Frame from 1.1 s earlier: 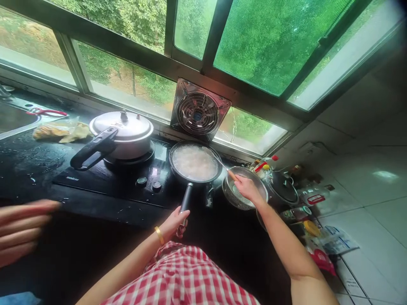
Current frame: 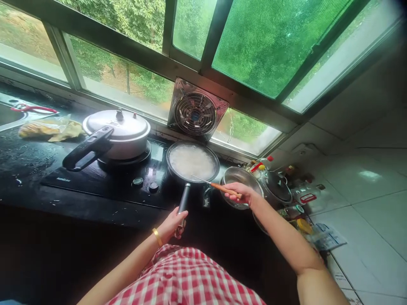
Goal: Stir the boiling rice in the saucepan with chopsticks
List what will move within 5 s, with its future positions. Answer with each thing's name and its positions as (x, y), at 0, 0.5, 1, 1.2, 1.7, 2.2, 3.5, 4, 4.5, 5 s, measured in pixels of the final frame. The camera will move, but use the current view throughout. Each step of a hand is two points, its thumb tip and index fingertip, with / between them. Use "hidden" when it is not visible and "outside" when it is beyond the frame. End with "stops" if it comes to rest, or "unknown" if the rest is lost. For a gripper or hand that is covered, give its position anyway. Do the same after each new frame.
metal spatula with wooden handle: (214, 185) (210, 177) (224, 171) (222, 173) (207, 167) (202, 173) (225, 173) (226, 184) (211, 185) (214, 169)
right hand: (224, 187)/(220, 190) (220, 184)/(215, 184) (232, 184)/(228, 182) (228, 183)/(226, 185) (212, 175)/(210, 175) (212, 185)/(207, 179) (232, 181)/(232, 188) (232, 189)/(237, 197) (223, 191)/(217, 191) (224, 182)/(220, 177)

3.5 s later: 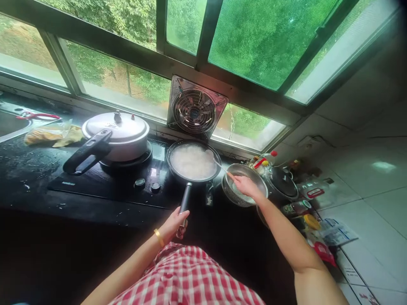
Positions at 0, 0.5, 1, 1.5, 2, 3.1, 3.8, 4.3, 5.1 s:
metal spatula with wooden handle: (226, 171) (227, 183) (212, 184) (215, 168) (206, 159) (224, 167) (214, 178) (208, 170) (195, 165)
right hand: (234, 179)/(234, 185) (233, 188)/(239, 195) (224, 189)/(219, 190) (225, 180)/(221, 176) (213, 171)/(210, 160) (232, 182)/(231, 174) (219, 184)/(217, 185) (221, 184)/(217, 178) (209, 179)/(203, 170)

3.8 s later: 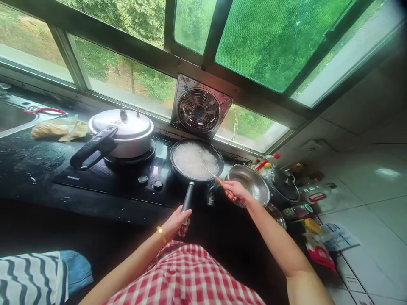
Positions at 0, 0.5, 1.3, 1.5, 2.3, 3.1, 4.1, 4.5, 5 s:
metal spatula with wooden handle: (216, 178) (211, 169) (199, 164) (200, 168) (223, 171) (215, 183) (225, 171) (224, 169) (212, 165)
right hand: (222, 184)/(219, 185) (224, 184)/(220, 178) (212, 178)/(207, 169) (216, 183)/(210, 176) (232, 185)/(229, 176) (227, 188)/(221, 189) (232, 184)/(231, 179) (231, 180)/(228, 179) (215, 169)/(214, 172)

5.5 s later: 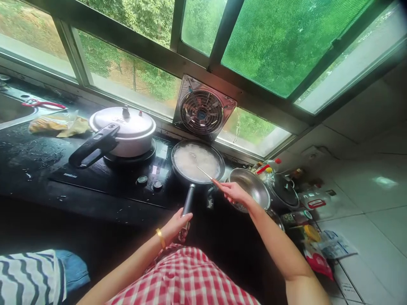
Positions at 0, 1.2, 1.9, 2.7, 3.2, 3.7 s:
metal spatula with wooden handle: (212, 179) (229, 177) (223, 188) (224, 181) (224, 177) (215, 181)
right hand: (218, 185)/(216, 188) (237, 187)/(237, 193) (234, 194)/(232, 198) unknown

